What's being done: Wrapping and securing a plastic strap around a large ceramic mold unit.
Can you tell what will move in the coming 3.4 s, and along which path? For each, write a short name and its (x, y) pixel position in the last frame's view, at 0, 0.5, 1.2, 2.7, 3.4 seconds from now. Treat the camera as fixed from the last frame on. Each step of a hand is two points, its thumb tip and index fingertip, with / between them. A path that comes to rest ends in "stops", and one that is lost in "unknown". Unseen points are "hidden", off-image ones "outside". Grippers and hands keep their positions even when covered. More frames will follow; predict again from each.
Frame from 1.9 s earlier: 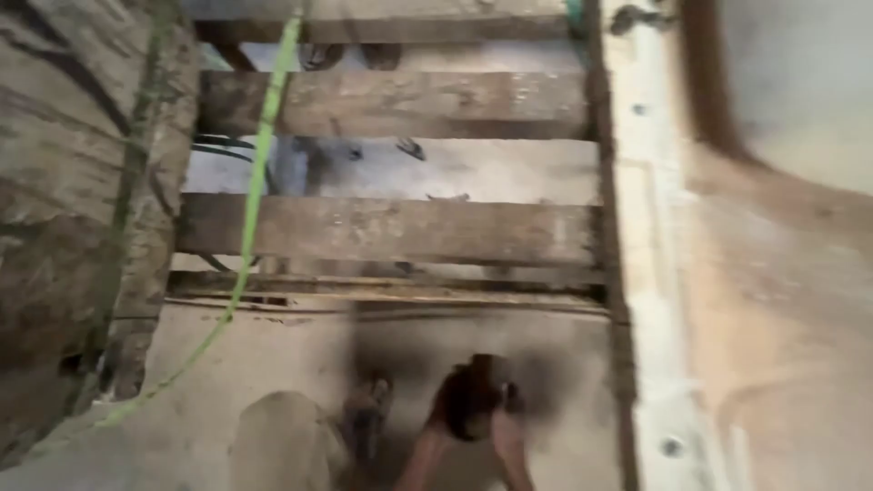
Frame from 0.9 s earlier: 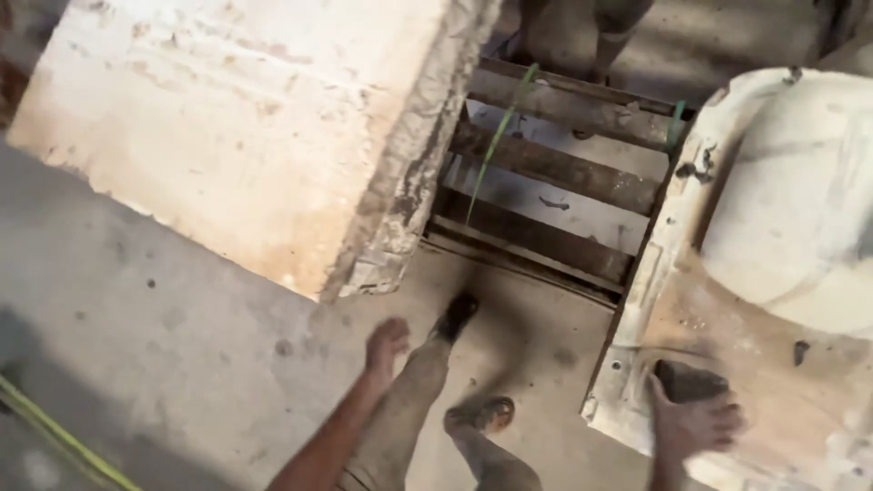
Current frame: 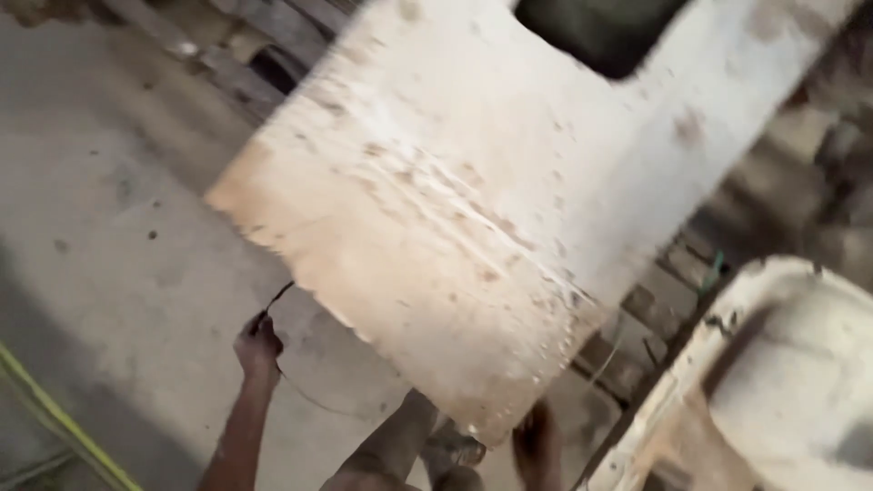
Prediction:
bright green plastic strap: (341, 413) (468, 253) (530, 72) outside (537, 33)
left hand: (265, 318)/(270, 316) (280, 178)/(285, 185) (340, 97)/(344, 103) outside outside
right hand: (545, 400)/(539, 407) (714, 310)/(709, 284) outside (523, 307)/(521, 306) (398, 395)/(403, 374)

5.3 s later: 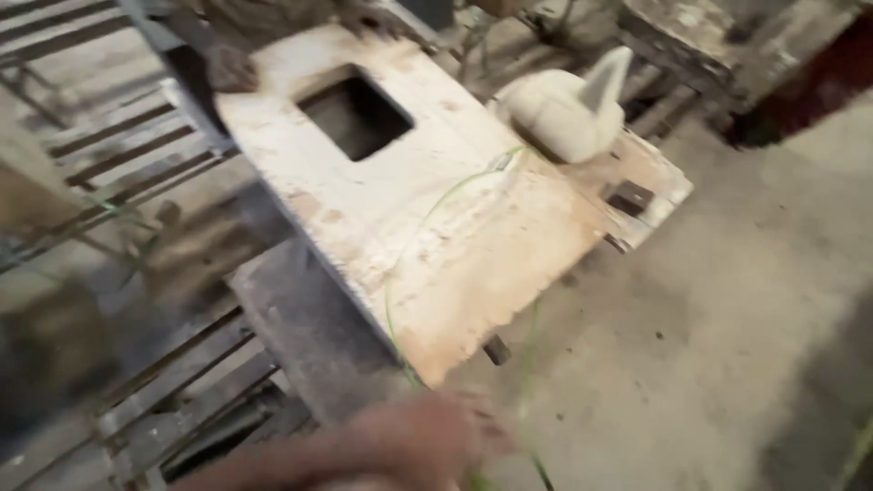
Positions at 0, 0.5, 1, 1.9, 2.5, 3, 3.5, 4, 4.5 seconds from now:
bright green plastic strap: (402, 259) (517, 351) (619, 432) (417, 454) (428, 426) (467, 408) (530, 440) (462, 456) (498, 452)

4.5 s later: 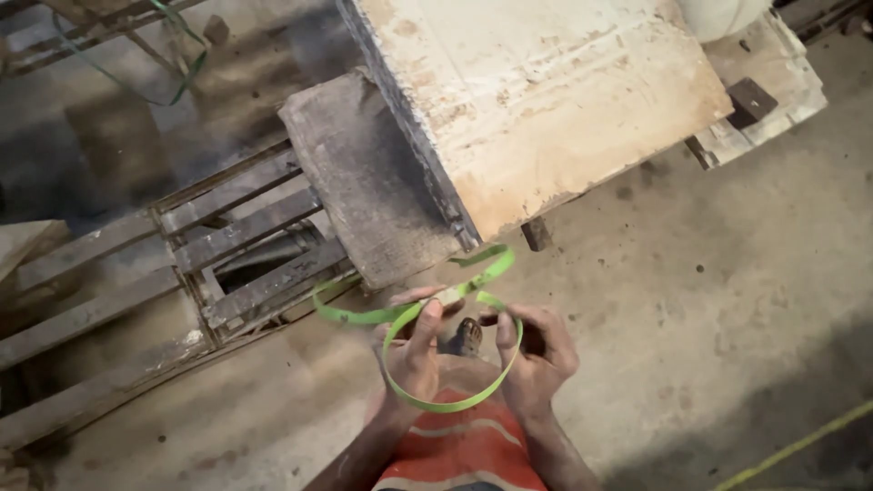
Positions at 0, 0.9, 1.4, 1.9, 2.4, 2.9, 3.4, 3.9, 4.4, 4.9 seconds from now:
bright green plastic strap: (443, 299) (451, 303) (458, 290) (453, 269) (443, 276) (446, 286) (443, 281) (420, 290) (434, 279) (431, 277)
left hand: (431, 305)/(432, 290) (468, 307)/(470, 291) (469, 293)/(469, 278) (468, 276)/(467, 264) (466, 280)/(468, 268) (465, 289)/(466, 273) (464, 283)/(465, 270) (441, 302)/(453, 291) (449, 303)/(467, 298) (442, 297)/(456, 290)
right hand: (502, 320)/(508, 310) (516, 310)/(520, 302) (512, 296)/(512, 278) (504, 277)/(501, 271) (505, 286)/(505, 277) (510, 287)/(510, 282) (499, 283)/(498, 278) (503, 311)/(503, 293) (485, 329)/(478, 309) (475, 325)/(469, 325)

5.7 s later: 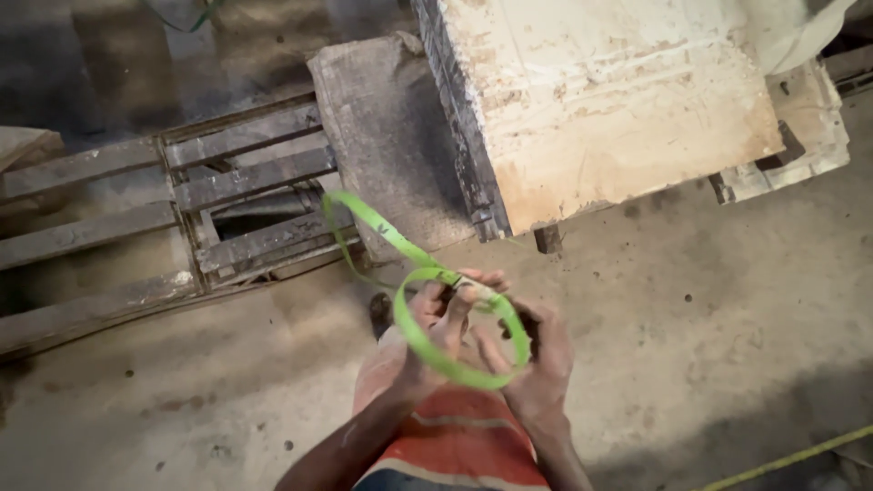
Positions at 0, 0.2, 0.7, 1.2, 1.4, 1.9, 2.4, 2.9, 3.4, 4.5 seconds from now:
bright green plastic strap: (447, 277) (452, 288) (459, 284) (454, 280) (424, 268) (435, 313) (446, 311) (442, 315) (412, 291) (461, 285)
left hand: (467, 291)/(479, 278) (475, 298)/(487, 285) (479, 291)/(502, 288) (476, 294)/(487, 290) (447, 276)/(462, 274) (490, 311)/(492, 292) (486, 292)/(490, 298) (490, 302)/(494, 312) (421, 267)/(464, 270) (495, 295)/(494, 286)
right hand: (484, 329)/(515, 302) (510, 318)/(515, 317) (515, 309)/(509, 303) (501, 318)/(496, 317) (517, 337)/(513, 339) (541, 331)/(535, 329) (531, 327)/(525, 320) (540, 322)/(528, 314) (538, 331)/(544, 318) (521, 318)/(522, 301)

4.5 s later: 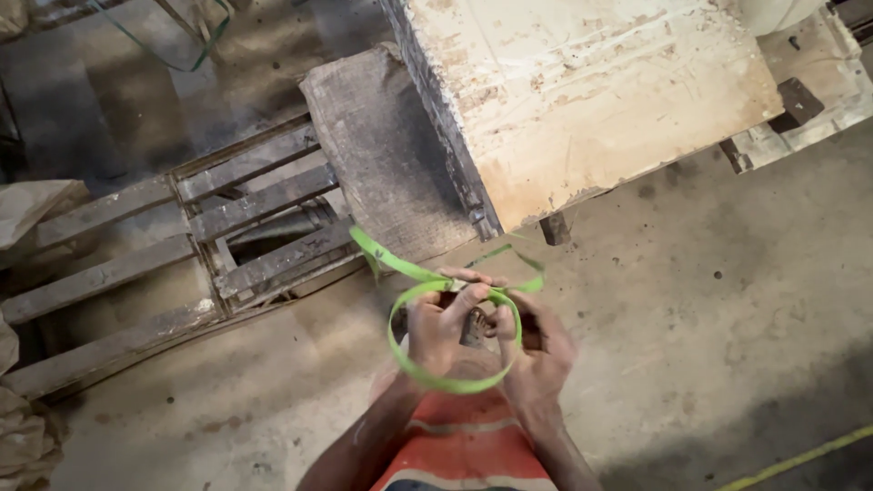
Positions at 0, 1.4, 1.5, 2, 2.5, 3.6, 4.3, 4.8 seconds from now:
bright green plastic strap: (446, 284) (463, 280) (451, 282) (447, 281) (455, 284) (480, 289) stops
left hand: (481, 290)/(481, 281) (482, 286)/(493, 287) (471, 282)/(483, 281) (466, 289)/(482, 286) (475, 293)/(488, 289) (493, 317)/(499, 311) (485, 315)/(493, 307) (479, 315)/(490, 309)
right hand: (508, 312)/(509, 294) (498, 310)/(489, 308) (499, 315)/(492, 314) (497, 317)/(492, 315) (495, 320)/(491, 318) (494, 294)/(498, 285) (516, 312)/(503, 298) (514, 316)/(503, 293)

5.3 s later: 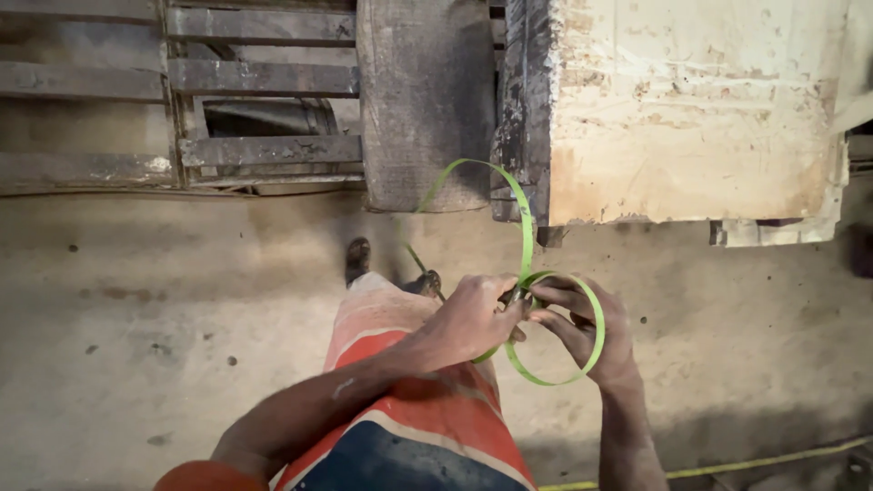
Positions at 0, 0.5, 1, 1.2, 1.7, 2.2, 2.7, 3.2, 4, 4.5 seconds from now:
bright green plastic strap: (525, 281) (528, 284) (529, 278) (534, 274) (515, 255) (491, 196) (435, 157) (451, 150) (384, 107) (531, 208)
left hand: (522, 303)/(525, 303) (527, 306)/(532, 308) (530, 305)/(539, 300) (531, 301)/(540, 292) (514, 269)/(529, 262) (501, 212)/(512, 204) (420, 73)/(430, 71) (426, 128)/(446, 88) (372, 6)/(388, 32) (457, 187)/(459, 135)
right hand: (533, 320)/(539, 288) (536, 307)/(542, 287) (543, 300)/(546, 282) (540, 296)/(547, 283) (513, 298)/(516, 281) (505, 249)/(481, 246) (471, 286)/(458, 293) (464, 261)/(454, 259) (401, 178)/(407, 211) (522, 324)/(521, 313)

